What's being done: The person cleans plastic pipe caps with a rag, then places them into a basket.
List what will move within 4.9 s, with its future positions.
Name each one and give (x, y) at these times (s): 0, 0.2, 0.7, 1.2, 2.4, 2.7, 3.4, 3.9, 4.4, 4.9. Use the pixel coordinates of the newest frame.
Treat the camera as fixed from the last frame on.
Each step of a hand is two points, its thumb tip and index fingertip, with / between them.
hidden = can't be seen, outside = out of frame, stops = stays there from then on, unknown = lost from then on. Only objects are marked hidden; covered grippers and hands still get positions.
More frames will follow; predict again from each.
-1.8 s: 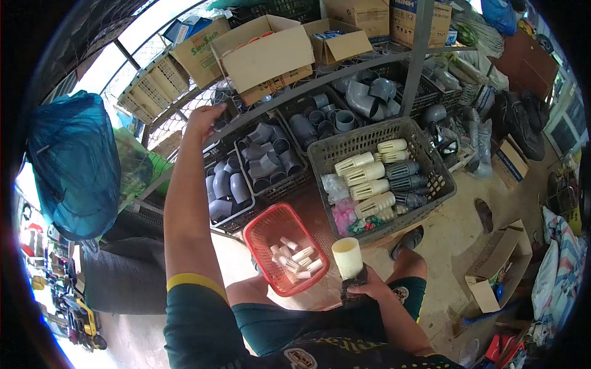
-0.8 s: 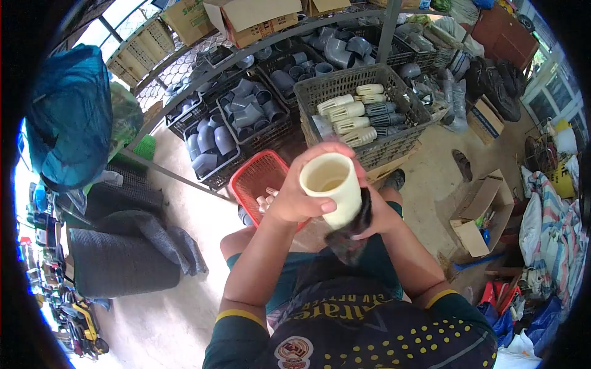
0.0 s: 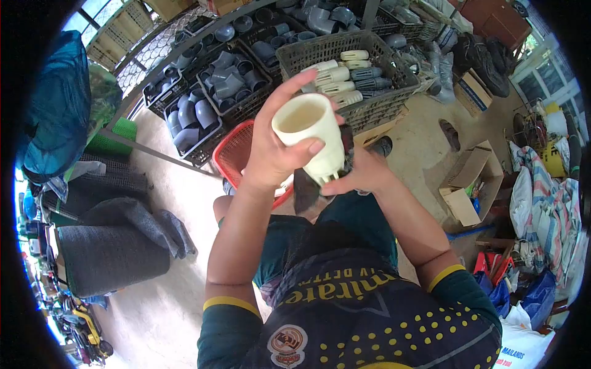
dark patterned rag: (323, 180) (325, 140) (340, 179) (347, 171) (378, 144) (361, 135) (356, 124) (387, 125) (389, 124) (410, 156)
cream slotted pipe cap: (312, 138) (295, 119) (312, 143) (308, 146) (350, 135) (315, 126) (334, 124) (368, 176) (357, 146) (376, 188)
left hand: (327, 141)/(312, 75) (302, 103)/(267, 85) (310, 152)/(315, 97) (292, 111)/(291, 88) (355, 169)/(325, 129) (341, 154)/(317, 124) (351, 177)/(322, 141) (356, 201)/(383, 204) (356, 196)/(346, 179) (327, 235)/(359, 229)
right hand: (323, 192)/(313, 138) (309, 171)/(334, 113) (330, 197)/(319, 148) (349, 158)/(341, 147) (381, 127)/(353, 121) (372, 115)/(363, 99) (337, 140)/(377, 86) (407, 163)/(354, 91) (376, 149)/(375, 90) (405, 157)/(388, 145)

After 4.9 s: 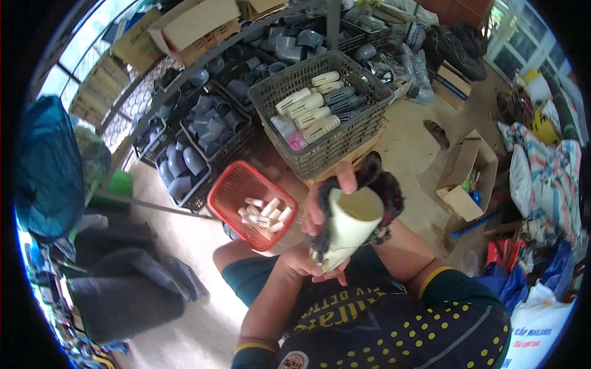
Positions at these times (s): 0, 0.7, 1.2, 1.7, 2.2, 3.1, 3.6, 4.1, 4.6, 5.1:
dark patterned rag: (374, 194) (381, 148) (341, 160) (321, 203) (335, 221) (325, 194) (339, 192) (337, 187) (338, 199) (332, 175)
cream slotted pipe cap: (349, 226) (274, 221) (274, 216) (283, 212) (291, 225) (291, 216) (320, 233) (319, 228) (314, 225) (275, 208)
left hand: (312, 275)/(345, 262) (276, 233)/(257, 212) (273, 247)/(261, 229) (283, 244)/(268, 226) (274, 271)/(297, 241) (297, 248)/(297, 228) (320, 258)/(344, 231) (299, 247)/(312, 215) (300, 247)/(322, 226) (278, 220)/(264, 205)
right hand: (369, 195)/(349, 188) (405, 123)/(380, 118) (344, 153)/(333, 156) (329, 225)/(311, 173) (339, 233)/(317, 196) (313, 206)/(315, 180) (330, 204)/(325, 173) (327, 198)/(316, 183) (322, 209)/(319, 184) (334, 162)/(329, 160)

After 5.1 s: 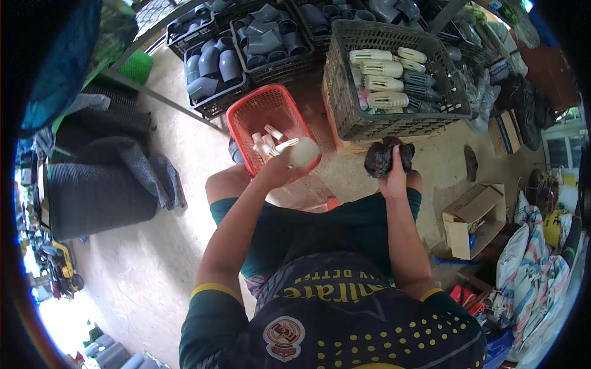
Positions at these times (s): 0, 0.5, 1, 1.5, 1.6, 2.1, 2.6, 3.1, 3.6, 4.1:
dark patterned rag: (386, 158) (368, 154) (371, 149) (383, 142) (384, 142) (390, 144) (433, 160) (424, 174) (343, 209) (389, 201)
cream slotted pipe cap: (301, 155) (261, 160) (266, 165) stops
gray slotted pipe cap: (420, 79) (420, 79) (420, 79) (420, 79) (420, 79) (424, 80) (409, 112) (367, 194) (343, 162) (384, 178)
left hand: (305, 173)/(295, 148) (281, 149)/(272, 148) (395, 56)/(400, 50) (523, 176)/(542, 174) (496, 127)/(509, 125) (415, 86)/(408, 68) (412, 146)/(402, 132) (364, 215)/(358, 178) (330, 169)/(319, 155) (342, 204)/(340, 202)
right hand: (396, 147)/(390, 140) (368, 145)/(364, 143) (373, 141)/(368, 138) (388, 135)/(380, 133) (388, 138)/(379, 135) (399, 141)/(389, 134) (453, 161)/(435, 138) (424, 174)/(421, 146) (335, 201)/(346, 152) (411, 169)/(383, 153)

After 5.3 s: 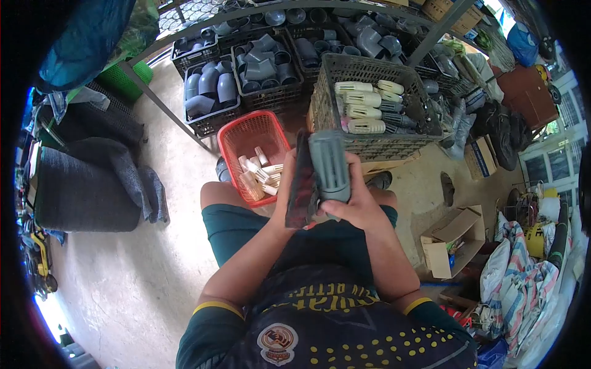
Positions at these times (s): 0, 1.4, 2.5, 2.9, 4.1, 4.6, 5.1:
dark patterned rag: (301, 183) (345, 199) (313, 177) (333, 182) (295, 165) (276, 157) (241, 144)
gray slotted pipe cap: (330, 166) (333, 221) (344, 192) (347, 183) (307, 146) (278, 129) (284, 174)
left hand: (316, 172)/(316, 148) (342, 219)/(349, 195) (334, 183)/(325, 164) (332, 196)/(328, 139) (299, 181)/(295, 144) (282, 156)/(277, 137) (234, 144)/(231, 141)
right hand: (324, 206)/(331, 155) (334, 248)/(321, 223) (309, 201)/(325, 173) (341, 176)/(341, 166) (301, 124)/(310, 123) (267, 117)/(270, 117) (283, 159)/(287, 162)

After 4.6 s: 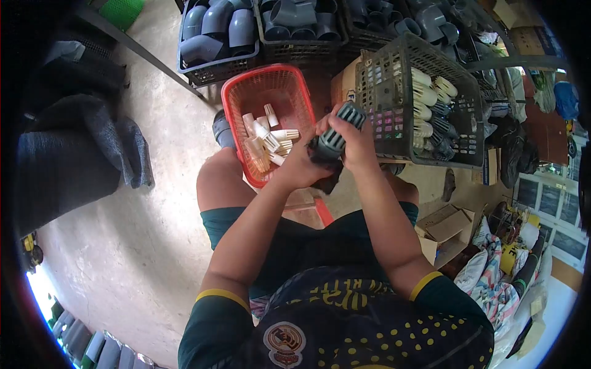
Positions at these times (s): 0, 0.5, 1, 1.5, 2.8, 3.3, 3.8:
dark patterned rag: (323, 166) (264, 123) (273, 113) (247, 122) (429, 285) (433, 255) (434, 291)
gray slotted pipe cap: (337, 132) (303, 151) (284, 161) (338, 161) hidden hidden hidden
cream slotted pipe cap: (422, 128) (422, 128) (422, 128) (415, 130) (480, 266) (470, 228) (471, 262)
left hand: (335, 170)/(327, 134) (256, 124)/(248, 115) (252, 112)/(265, 99) (248, 117)/(254, 102) (433, 301)/(446, 257) (438, 272)/(446, 239) (437, 302)/(454, 266)
right hand: (333, 118)/(334, 115) (306, 134)/(307, 136) (284, 169)/(287, 164) (425, 144)/(419, 122) (493, 297)/(496, 259) (483, 267)/(496, 241) (473, 314)/(504, 276)

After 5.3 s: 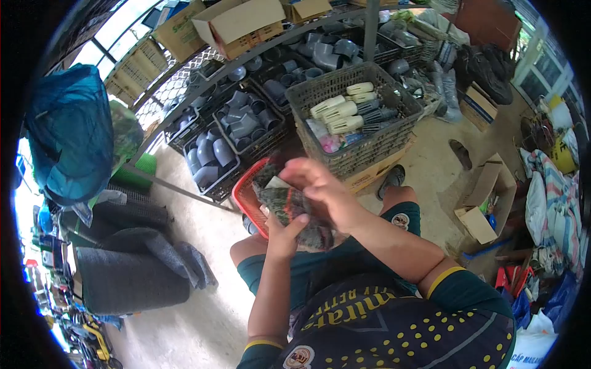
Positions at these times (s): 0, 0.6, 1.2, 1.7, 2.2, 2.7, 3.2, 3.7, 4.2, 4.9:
dark patterned rag: (291, 208) (278, 202) (296, 235) (283, 205) (293, 233) (291, 192) (290, 200) (263, 190) (282, 228) (316, 256)
cream slotted pipe cap: (278, 189) (280, 212) (282, 230) (317, 206) (330, 240) (333, 206) (302, 207) (278, 205) (279, 214) (344, 220)
left hand: (303, 218)/(288, 189) (276, 204)/(270, 187) (302, 231)/(297, 213) (286, 202)/(276, 178) (287, 238)/(306, 238) (302, 195)/(286, 169) (272, 214)/(282, 192) (268, 218)/(274, 188) (292, 251)/(290, 208) (310, 248)/(349, 224)
right hand: (306, 189)/(288, 165) (303, 220)/(299, 188) (320, 262)/(294, 242) (313, 228)/(310, 197) (336, 265)/(319, 249) (326, 233)/(321, 207) (331, 235)/(309, 229) (301, 232)/(300, 199) (316, 222)/(310, 210) (355, 223)/(331, 199)

